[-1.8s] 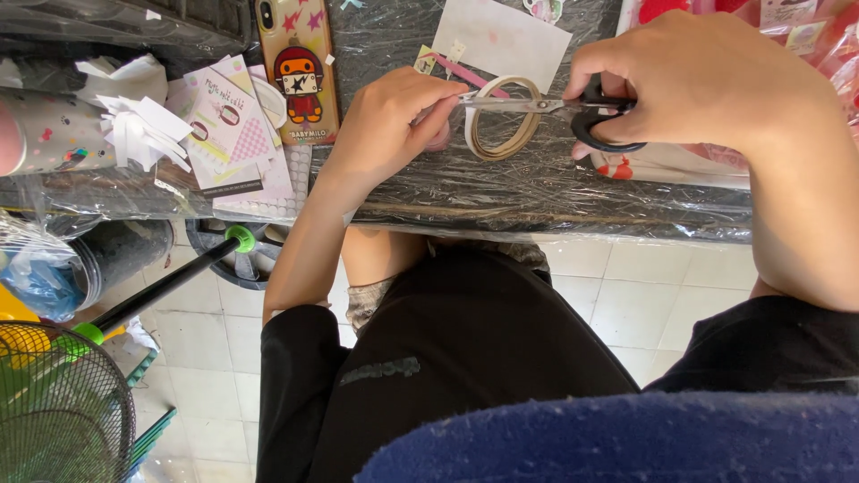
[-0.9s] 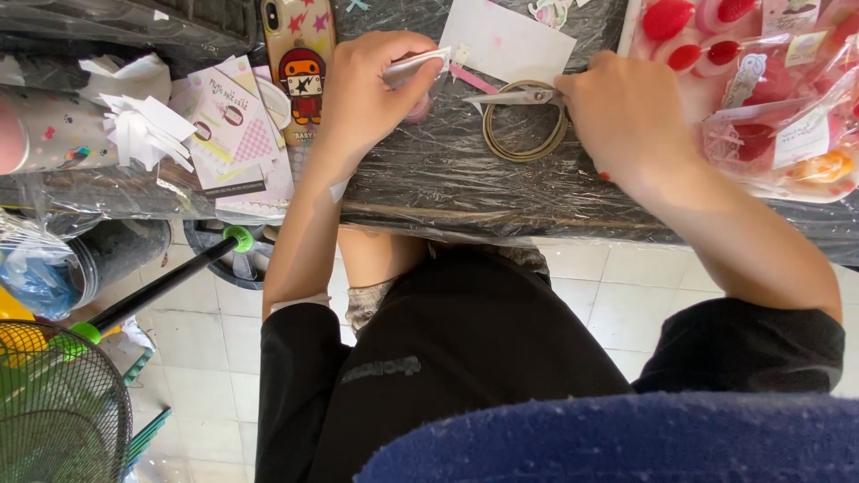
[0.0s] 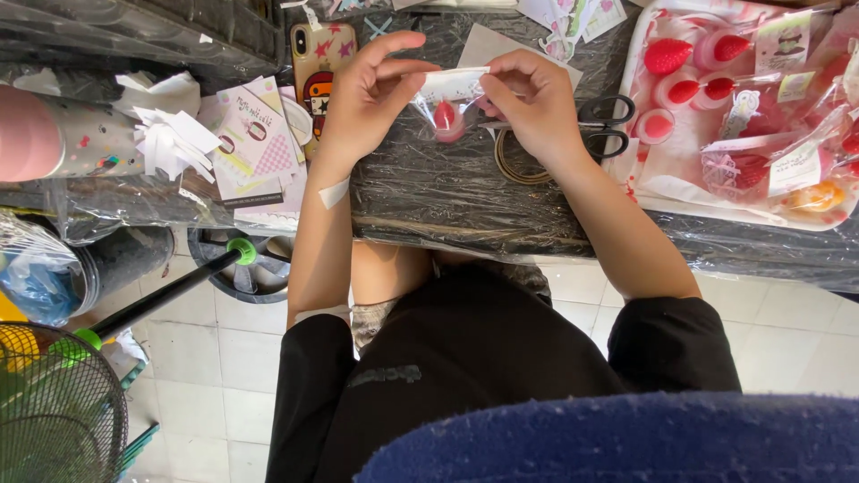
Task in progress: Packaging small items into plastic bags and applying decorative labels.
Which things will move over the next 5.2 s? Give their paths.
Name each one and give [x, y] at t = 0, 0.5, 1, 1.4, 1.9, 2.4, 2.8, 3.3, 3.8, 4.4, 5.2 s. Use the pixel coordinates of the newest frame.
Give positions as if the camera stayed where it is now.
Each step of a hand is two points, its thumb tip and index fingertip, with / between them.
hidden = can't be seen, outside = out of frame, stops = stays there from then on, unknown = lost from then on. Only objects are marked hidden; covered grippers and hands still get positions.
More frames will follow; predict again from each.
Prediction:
clear bag with pink item and doily topper: [448, 102] [463, 99] [462, 95] [461, 105] [462, 114] [467, 99] [453, 85] [459, 90] [457, 96] [455, 99] [457, 108]
white tape backing strip: [454, 78] [466, 76] [468, 69] [456, 77] [461, 96] [513, 79] [577, 96] [555, 95] [528, 93] stops
left hand: [419, 78]/[420, 38] [431, 90]/[439, 56] [426, 81]/[434, 50] [441, 91]/[445, 76] [455, 109]/[456, 99] [437, 87]/[436, 76] [416, 66]/[413, 59] [433, 76]/[435, 43] [435, 84]/[445, 61] [437, 72]/[444, 59] [448, 89]/[457, 75]
right hand: [483, 83]/[486, 77] [490, 76]/[488, 71] [507, 74]/[499, 39] [468, 91]/[475, 78] [468, 109]/[472, 98] [520, 74]/[525, 65] [594, 87]/[598, 83] [517, 100]/[527, 88] [490, 76]/[486, 57] [487, 83]/[477, 73] [476, 91]/[477, 81]

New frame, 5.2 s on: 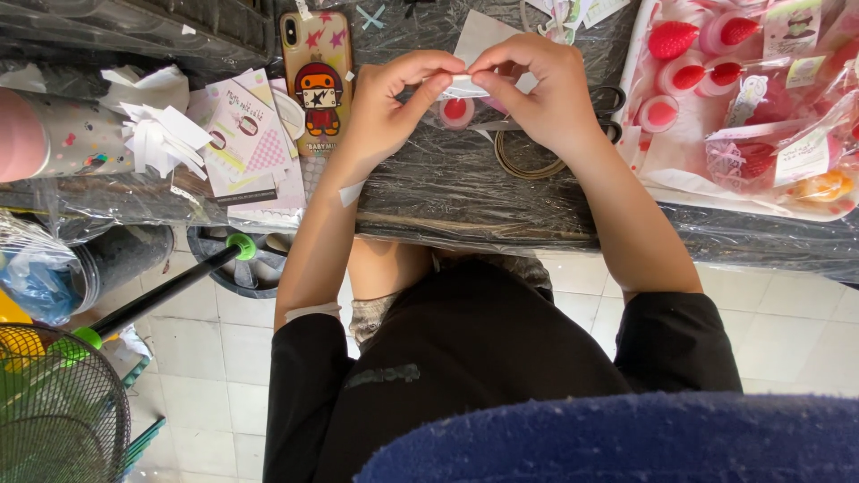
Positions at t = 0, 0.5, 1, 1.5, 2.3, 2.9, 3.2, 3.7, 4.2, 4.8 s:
clear bag with pink item and doily topper: [458, 97] [458, 89] [458, 92] [460, 102] [437, 21] [453, 93] [457, 98] [458, 104] [455, 108] [446, 96]
left hand: [448, 77]/[457, 62] [431, 68]/[450, 52] [440, 70]/[455, 57] [437, 92]/[451, 53] [414, 59]/[412, 32] [450, 85]/[449, 30] [446, 82]/[448, 61] [446, 88]/[445, 71] [446, 92]/[443, 83] [424, 68]/[425, 61]
right hand: [477, 78]/[478, 68] [502, 71]/[493, 63] [488, 73]/[488, 58] [488, 76]/[482, 70] [487, 71]/[489, 52] [475, 113]/[472, 101] [486, 90]/[487, 61] [477, 95]/[477, 86] [469, 93]/[473, 76] [567, 32]/[568, 8]

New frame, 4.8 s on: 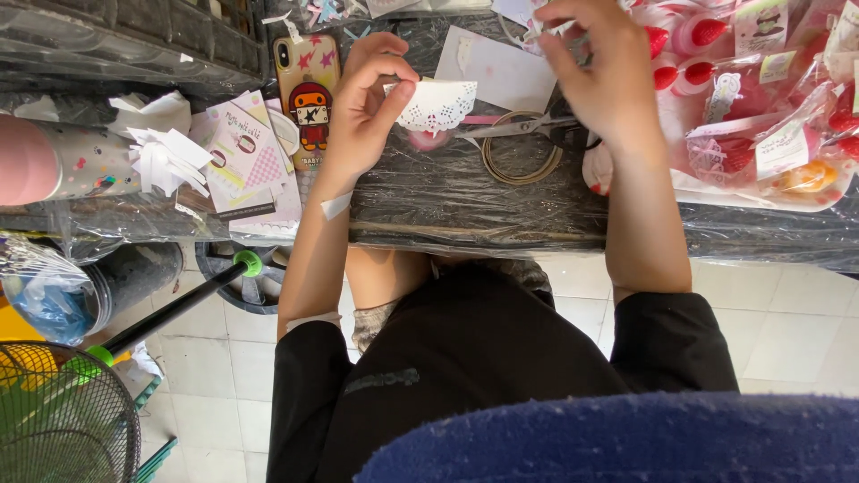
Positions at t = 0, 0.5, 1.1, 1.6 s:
clear bag with pink item and doily topper: [432, 111] [441, 125] [431, 131] [431, 131]
small white printed label card: [514, 11] [514, 11] [504, 14] outside
left hand: [411, 86]/[412, 79] [423, 94]/[428, 81] [470, 55]/[487, 5] [475, 12]/outside
right hand: [546, 46]/[544, 25] [557, 20]/outside [537, 11]/[538, 2] [533, 3]/outside

